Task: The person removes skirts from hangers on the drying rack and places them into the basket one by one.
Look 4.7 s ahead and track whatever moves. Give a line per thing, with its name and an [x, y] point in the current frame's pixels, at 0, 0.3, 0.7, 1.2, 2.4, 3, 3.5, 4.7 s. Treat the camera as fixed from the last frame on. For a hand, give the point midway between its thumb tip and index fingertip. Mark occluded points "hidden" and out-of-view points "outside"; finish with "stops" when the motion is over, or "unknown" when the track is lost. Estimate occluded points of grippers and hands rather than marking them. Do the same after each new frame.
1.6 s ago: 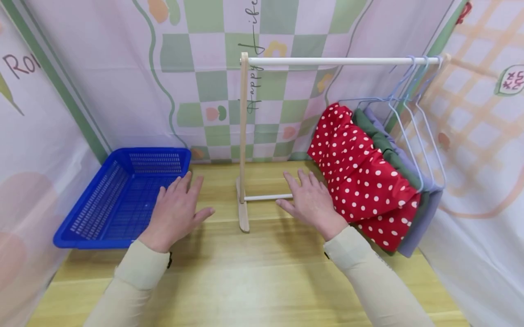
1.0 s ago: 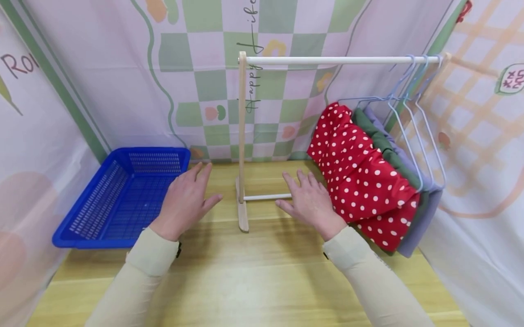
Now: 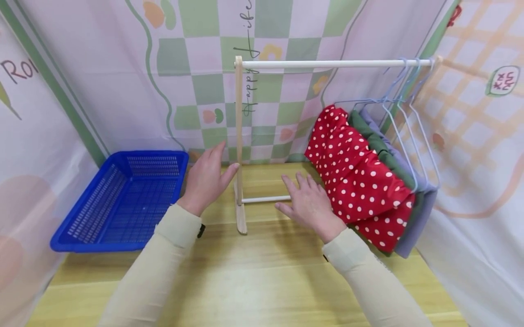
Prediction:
left hand: [242, 153] [243, 148] [245, 141] [250, 138] [253, 144] stops
right hand: [291, 189] [293, 188] [297, 180] [305, 167] [363, 116] [391, 115] [393, 125] [409, 137]

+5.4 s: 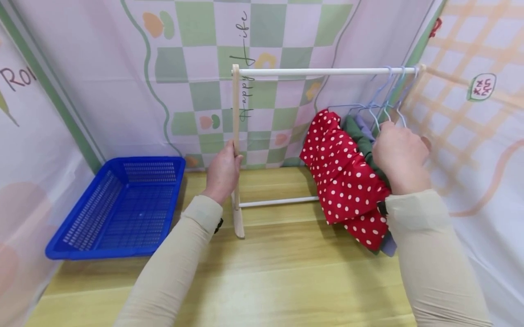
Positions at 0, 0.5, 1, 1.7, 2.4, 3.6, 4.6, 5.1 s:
red polka-dot skirt: [343, 178] [342, 179] [340, 179] [336, 180] [334, 180] [323, 181] [311, 184] [309, 184]
light blue wire hanger: [374, 116] [371, 117] [365, 117] [357, 117] [353, 119] [340, 119] [327, 121] [326, 121]
right hand: [393, 139] [391, 137] [388, 138] [374, 136] [368, 137] [351, 133] [336, 137] [334, 135]

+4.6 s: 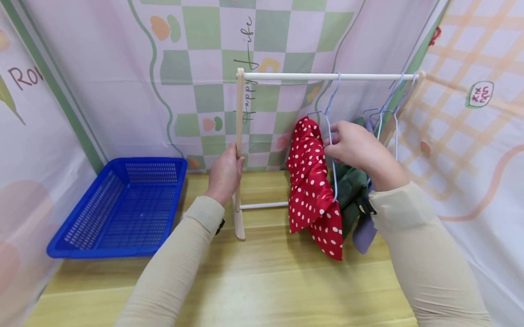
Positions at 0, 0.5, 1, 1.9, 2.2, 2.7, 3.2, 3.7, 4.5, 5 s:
red polka-dot skirt: [312, 185] [310, 186] [304, 187] [298, 188] [295, 189] [291, 191] [285, 193] [279, 193] [274, 193] [271, 192]
light blue wire hanger: [328, 124] [327, 123] [321, 124] [312, 124] [309, 124] [304, 124] [295, 124] [287, 124] [282, 124] [279, 124]
right hand: [337, 140] [335, 138] [330, 135] [323, 133] [319, 132] [314, 132] [306, 132] [296, 131] [289, 128] [286, 125]

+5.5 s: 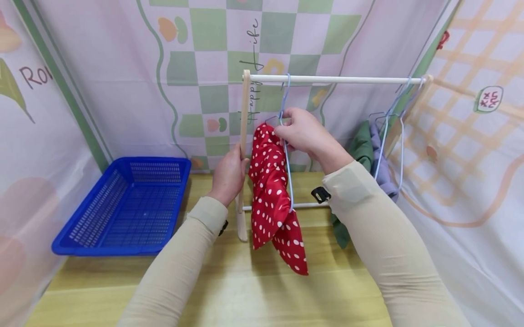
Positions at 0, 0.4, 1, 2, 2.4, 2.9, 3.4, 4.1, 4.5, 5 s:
red polka-dot skirt: [272, 193] [270, 194] [270, 195] [276, 195] [276, 195] [276, 195] [275, 196] [275, 198] [278, 199] [285, 202]
left hand: [257, 152] [257, 152] [257, 151] [256, 155] [253, 166] [267, 189] [265, 196] [263, 196] [265, 200] [270, 202]

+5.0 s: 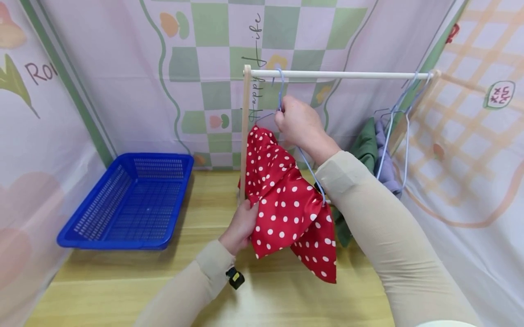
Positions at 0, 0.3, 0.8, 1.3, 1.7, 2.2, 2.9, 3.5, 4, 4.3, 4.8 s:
red polka-dot skirt: [287, 200] [288, 201] [289, 203] [286, 204] [278, 201] [272, 196] [274, 195] [272, 193] [268, 189] [267, 186] [257, 177]
left hand: [272, 200] [272, 200] [277, 201] [266, 194] [253, 183] [245, 174] [237, 170] [235, 158] [230, 153] [228, 147] [211, 133]

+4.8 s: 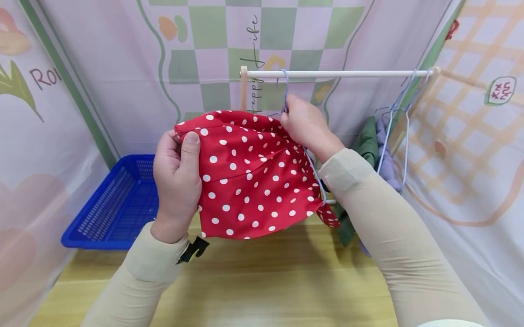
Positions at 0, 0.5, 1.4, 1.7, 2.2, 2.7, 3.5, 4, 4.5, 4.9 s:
red polka-dot skirt: [251, 176] [237, 169] [207, 171] [182, 195] [169, 209] [177, 217] [178, 223] stops
light blue wire hanger: [294, 132] [294, 133] [294, 134] [295, 142] stops
left hand: [206, 133] [176, 116] [123, 98] [130, 103] [153, 121] [158, 128] [166, 124] [159, 121] [172, 120] [187, 134]

